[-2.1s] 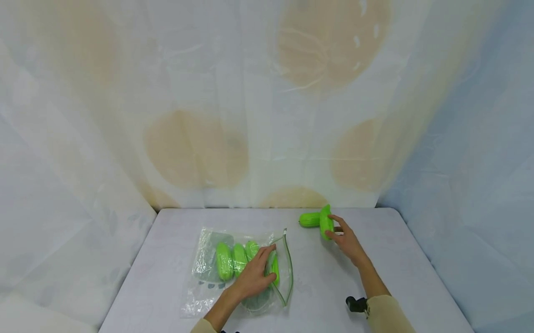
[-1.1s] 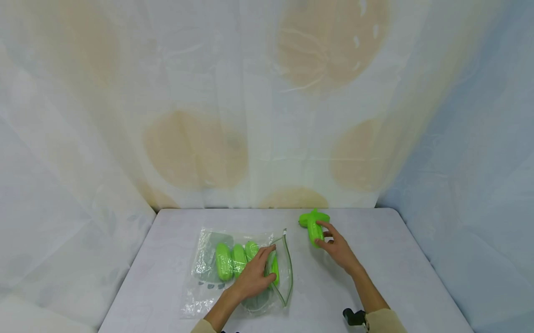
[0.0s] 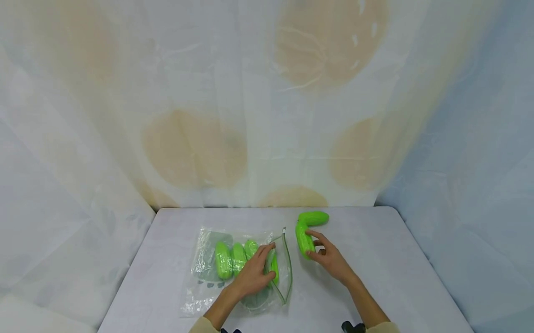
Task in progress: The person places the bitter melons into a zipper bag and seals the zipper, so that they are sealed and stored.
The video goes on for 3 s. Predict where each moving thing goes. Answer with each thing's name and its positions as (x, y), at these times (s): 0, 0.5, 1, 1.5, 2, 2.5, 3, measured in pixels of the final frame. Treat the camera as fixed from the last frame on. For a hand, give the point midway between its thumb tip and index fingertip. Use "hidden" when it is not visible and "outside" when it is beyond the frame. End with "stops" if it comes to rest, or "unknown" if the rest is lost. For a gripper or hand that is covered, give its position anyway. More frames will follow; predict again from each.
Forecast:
green bitter melon: (305, 239) (299, 245) (293, 255) (288, 262) stops
right hand: (306, 242) (301, 248) (296, 258) (290, 264) (286, 265) stops

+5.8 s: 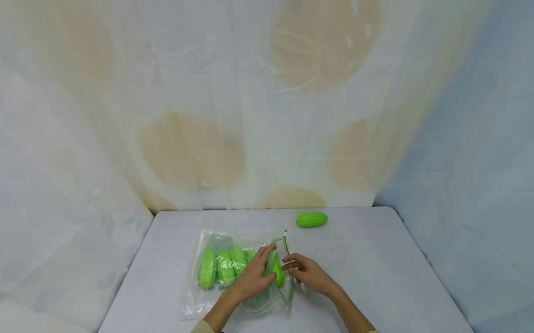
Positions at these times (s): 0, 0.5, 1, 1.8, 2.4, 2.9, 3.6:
right hand: (288, 265) (288, 264) (289, 264) (295, 251) (302, 238) (307, 231) (313, 222)

